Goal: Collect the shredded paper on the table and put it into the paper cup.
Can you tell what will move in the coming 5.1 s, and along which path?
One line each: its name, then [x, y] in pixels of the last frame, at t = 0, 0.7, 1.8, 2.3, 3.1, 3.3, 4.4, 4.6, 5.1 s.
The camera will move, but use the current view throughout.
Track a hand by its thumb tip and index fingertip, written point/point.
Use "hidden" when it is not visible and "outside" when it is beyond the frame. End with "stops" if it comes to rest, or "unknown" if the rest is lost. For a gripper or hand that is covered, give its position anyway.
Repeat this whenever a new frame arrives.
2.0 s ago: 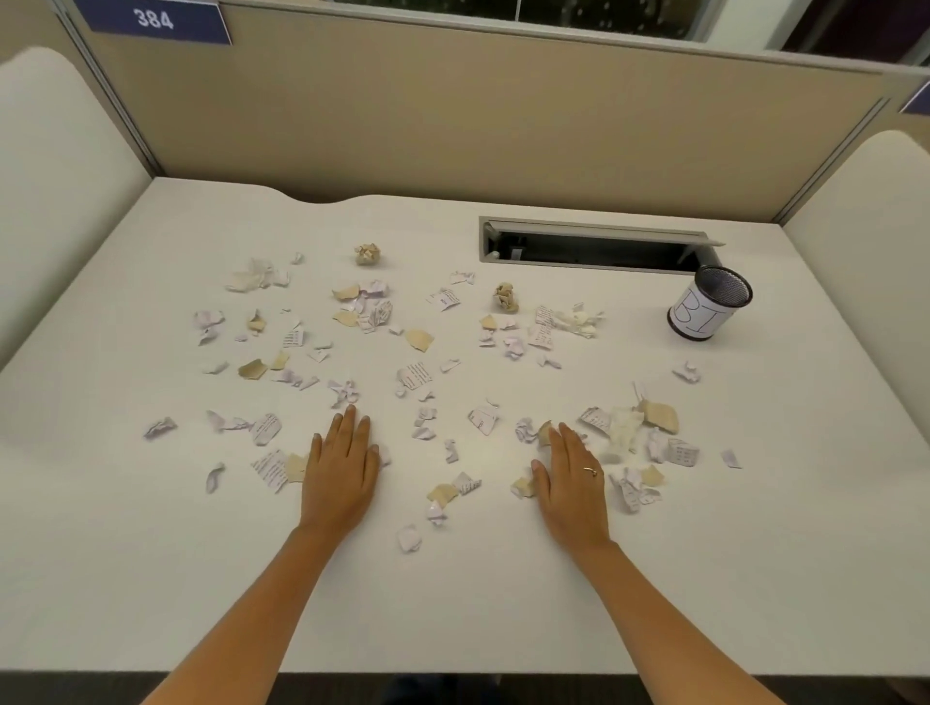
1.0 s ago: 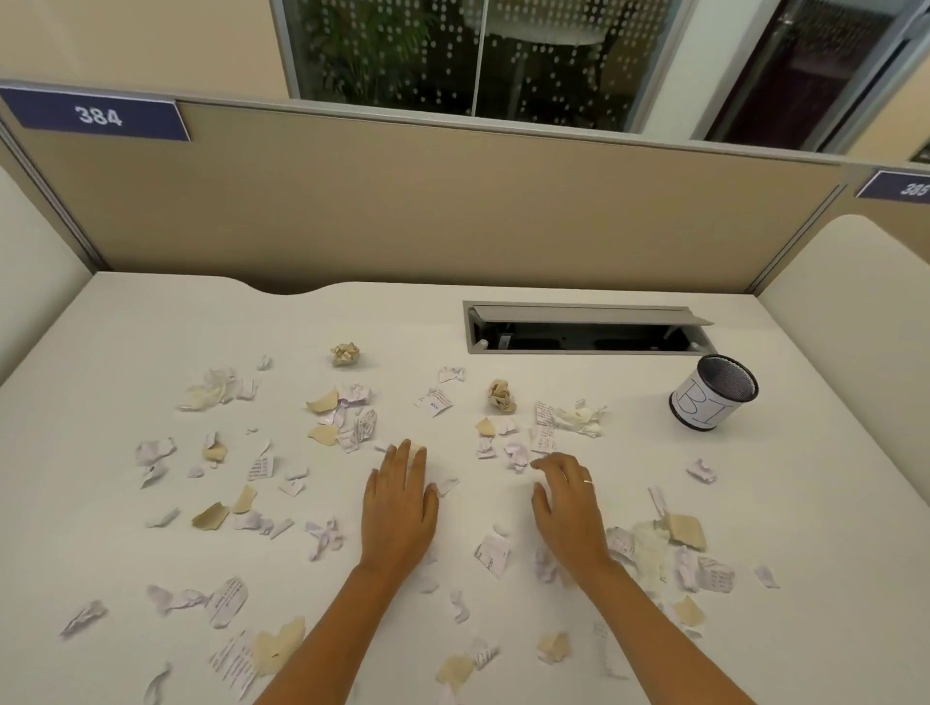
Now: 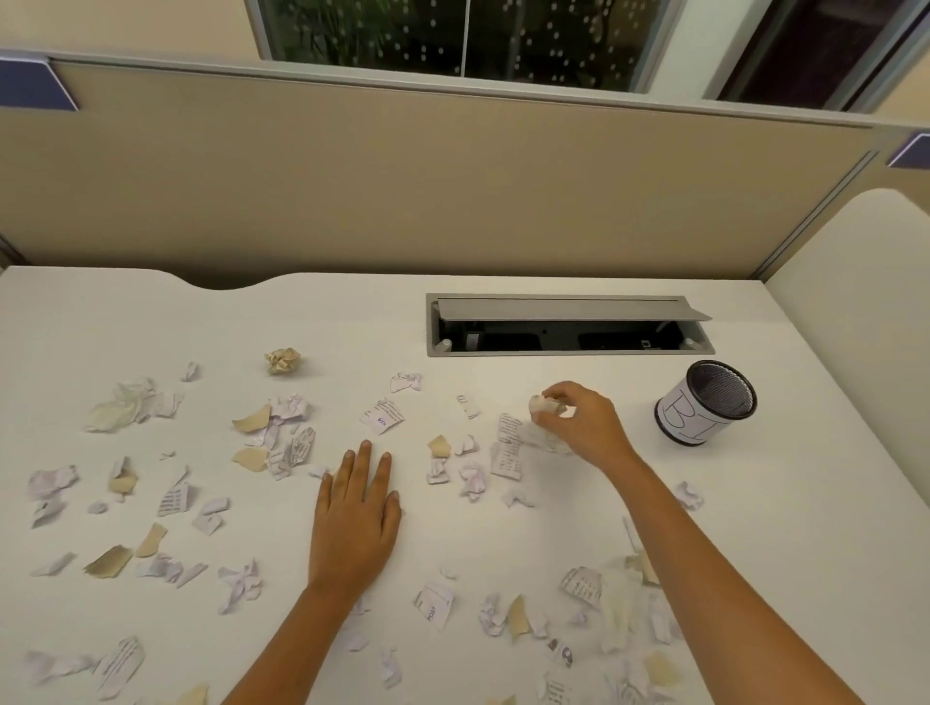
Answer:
wad of cream paper scraps: [548, 408] [587, 417] [721, 402] hidden hidden hidden hidden hidden hidden
small crumpled white scrap: [689, 496] hidden [689, 476] hidden hidden hidden hidden hidden hidden
crumpled cream tissue scraps: [619, 603] [619, 603] [619, 603] [619, 603] [610, 589] [601, 561] [733, 376] [723, 375] [730, 398]
tan paper scrap: [645, 567] [645, 567] [645, 567] [645, 567] [643, 562] [649, 542] hidden hidden hidden
bunch of white and tan scraps: [581, 586] [581, 586] [581, 586] [581, 586] [581, 586] [581, 586] [581, 586] [580, 618] [572, 635]
left hand: [390, 495]/[382, 454] [405, 486]/[386, 447] [466, 509]/[444, 468] [607, 563]/[588, 519] [598, 590]/[588, 593] [600, 573]/[585, 576] [566, 566]/[568, 548] [583, 606]/[576, 575] [574, 619]/[567, 610]
right hand: [535, 419]/[541, 403] [582, 432]/[589, 406] [694, 485]/[681, 471] [700, 536]/[687, 508] [662, 580]/[657, 583] [666, 557]/[672, 538] [738, 385]/[742, 376] [738, 385]/[734, 370] [668, 480]/[662, 463]

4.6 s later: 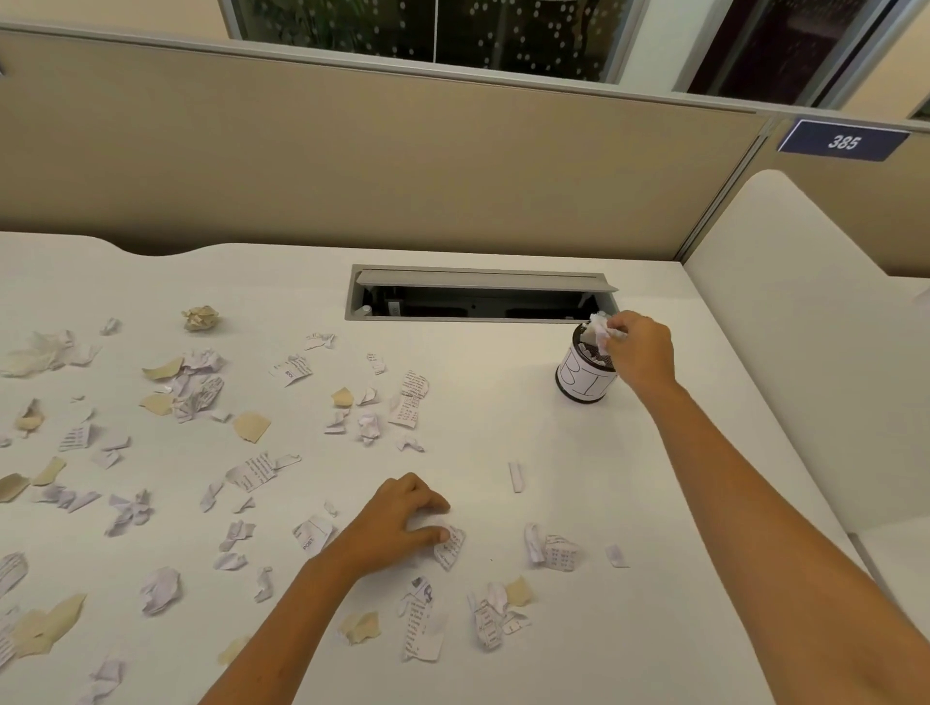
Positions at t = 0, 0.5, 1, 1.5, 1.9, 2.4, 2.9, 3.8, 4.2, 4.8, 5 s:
crumpled cream tissue scraps: [599, 330] [603, 348] stops
bunch of white and tan scraps: [448, 545] [440, 560] [440, 555] [452, 532] [453, 557] [479, 570] [484, 618] [480, 587] [490, 544] [627, 357] [634, 324]
left hand: [449, 532]/[451, 509] [443, 546]/[439, 539] [449, 557]/[442, 532] [449, 526]/[441, 524] [447, 568]/[455, 514] [376, 549]/[391, 515] [403, 563]/[400, 557] [475, 577]/[494, 566] [458, 564]/[482, 499] [411, 508]/[405, 466] [409, 510]/[404, 471]
right hand: [611, 339]/[611, 326] [541, 423]/[538, 409] [527, 479]/[516, 469] [446, 540]/[447, 530] [443, 579]/[438, 574] [458, 576]/[464, 558] [472, 644]/[469, 581] [487, 559]/[481, 565] [493, 513]/[489, 516] [626, 334]/[632, 328] [630, 301]/[629, 300]

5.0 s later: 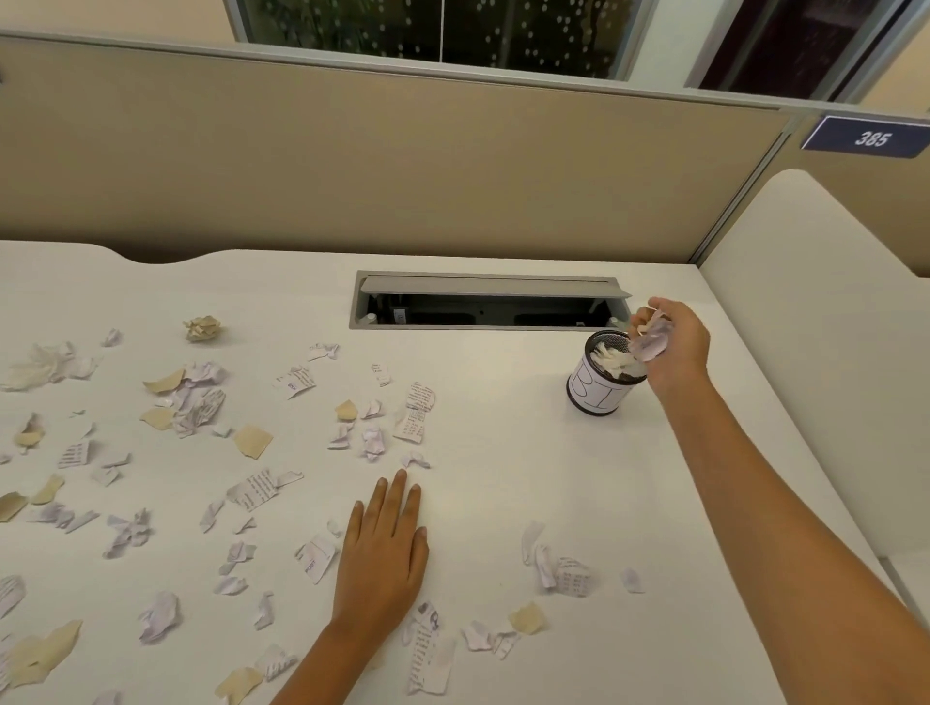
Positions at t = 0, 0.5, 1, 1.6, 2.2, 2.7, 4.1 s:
bunch of white and tan scraps: [651, 336] [619, 358] [616, 363] [613, 370] [613, 370] [613, 370] hidden
handful of printed paper scraps: [564, 574] [564, 574] [564, 574] [564, 574] [532, 558] [543, 571] [485, 614]
left hand: [415, 530]/[410, 488] [417, 530]/[411, 489] [417, 529]/[411, 488] [417, 524]/[411, 483] [441, 646]/[414, 578] [458, 634]/[437, 607] [403, 641]/[395, 628]
right hand: [646, 312]/[646, 311] [631, 338]/[628, 335] [608, 356]/[600, 354] [577, 445]/[566, 435] [521, 571]/[523, 545] [537, 582]/[555, 607] [479, 621]/[471, 612]

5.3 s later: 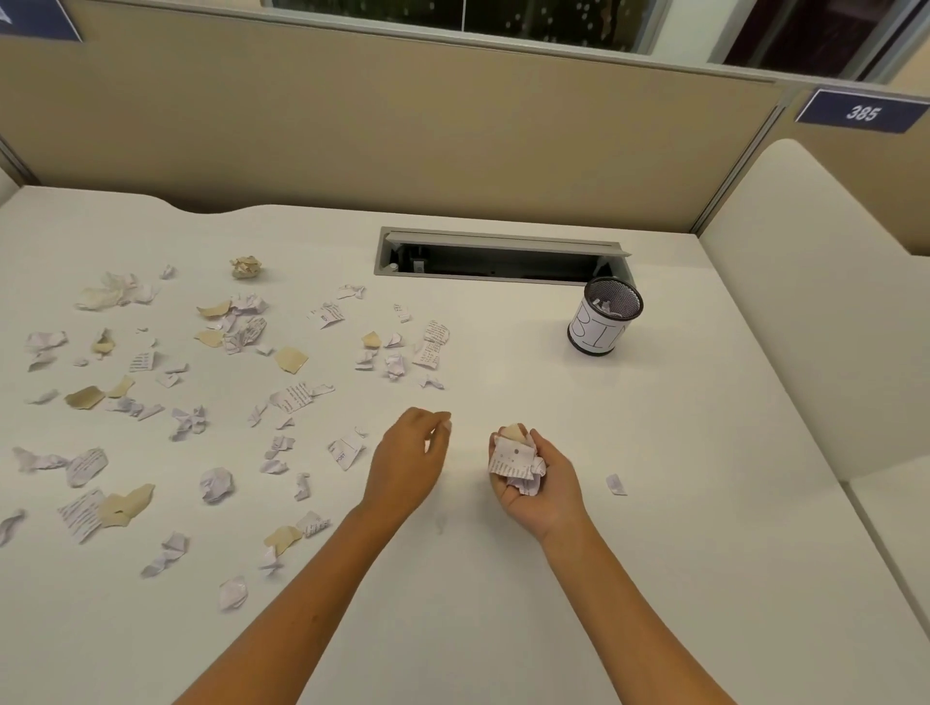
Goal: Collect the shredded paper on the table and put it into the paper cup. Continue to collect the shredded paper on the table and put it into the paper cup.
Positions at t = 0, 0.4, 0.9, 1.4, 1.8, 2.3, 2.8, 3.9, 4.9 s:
handful of printed paper scraps: [516, 459] [612, 325] [615, 296] stops
left hand: [444, 423]/[449, 412] [443, 438]/[435, 411] [441, 440]/[434, 411] [441, 438]/[436, 410] [400, 441]/[405, 417] [354, 494]/[365, 476] [384, 520]/[380, 521] [381, 466]/[387, 467] [378, 506]/[372, 502]
right hand: [523, 431]/[509, 426] [622, 303]/[613, 297] [625, 255]/[610, 267] [625, 309]/[613, 318] [605, 472]/[601, 455] [564, 502]/[550, 489] [432, 514]/[429, 507] [427, 492]/[416, 494] [439, 487]/[421, 490]

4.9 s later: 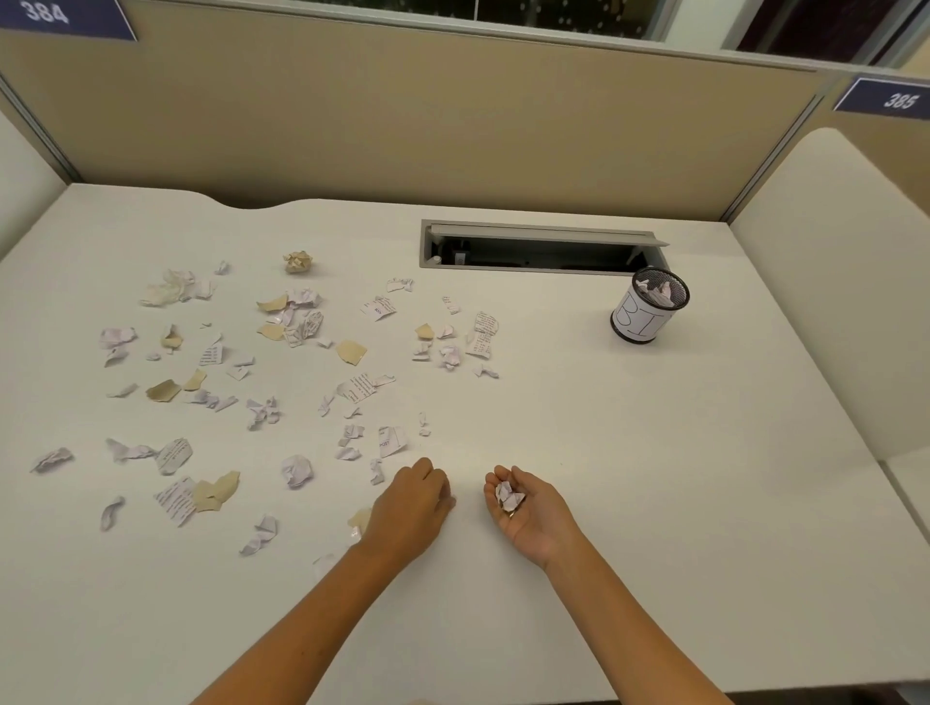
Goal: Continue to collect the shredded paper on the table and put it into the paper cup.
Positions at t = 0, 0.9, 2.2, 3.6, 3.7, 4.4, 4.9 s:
small bunch of white scraps: [509, 497] [567, 402] [656, 282] hidden hidden hidden hidden
handful of white and yellow scraps: [359, 520] [359, 520] hidden [356, 512] [373, 491] [403, 500] [415, 504]
left hand: [452, 490]/[443, 487] [486, 437]/[492, 416] [368, 442]/[378, 420] [246, 526]/[246, 499] [261, 526]/[254, 501] [377, 495]/[378, 492] [393, 491]/[410, 461]
right hand: [508, 472]/[493, 474] [554, 385]/[555, 384] [524, 408]/[518, 405] [367, 513]/[370, 518] [377, 508]/[374, 517] [406, 487]/[402, 494] [402, 477]/[391, 477]

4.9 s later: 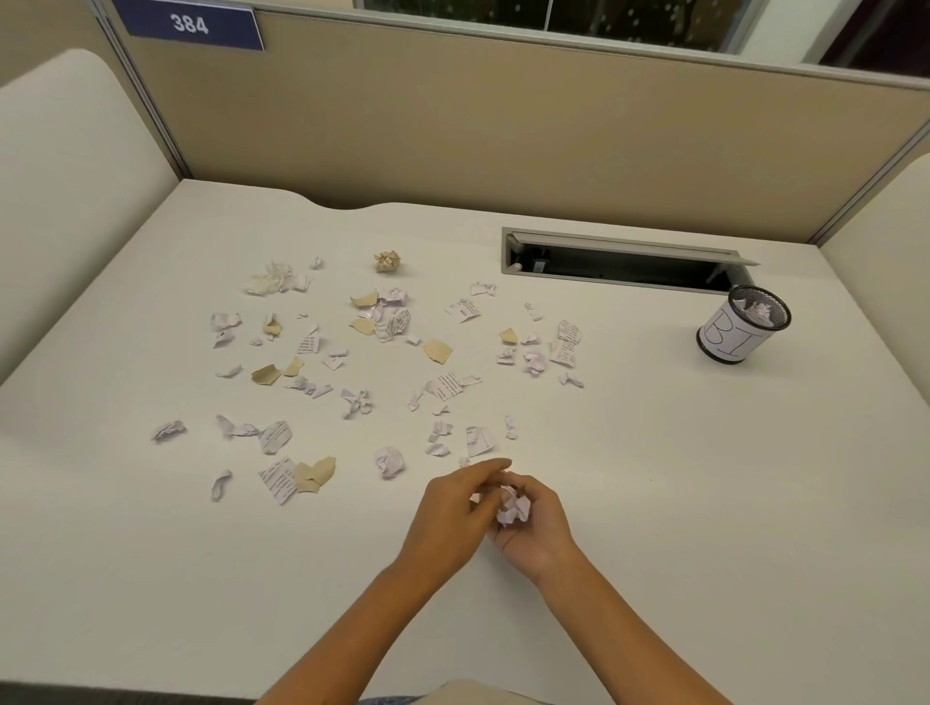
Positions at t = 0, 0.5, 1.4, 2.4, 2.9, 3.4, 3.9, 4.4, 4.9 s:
handful of white and yellow scraps: [511, 506] [539, 506] [539, 508] [540, 503] [551, 506] [564, 506] [571, 520] [568, 530] [573, 539]
square white printed scrap: [481, 440] [481, 440] [481, 440] [534, 453] [516, 533] stops
left hand: [497, 490]/[515, 461] [468, 490]/[458, 457] [543, 480]/[551, 485] [525, 447]/[526, 435] [502, 417]/[505, 402] [502, 418]/[503, 425] [500, 422]/[496, 422] [565, 502]/[574, 503] [517, 529]/[516, 491]
right hand: [497, 478]/[486, 477] [530, 473]/[525, 483] [524, 478]/[516, 473] [532, 471]/[518, 472] [543, 476]/[533, 474] [555, 478]/[544, 478] [562, 491]/[551, 491] [561, 501]/[550, 497] [566, 508]/[555, 507]

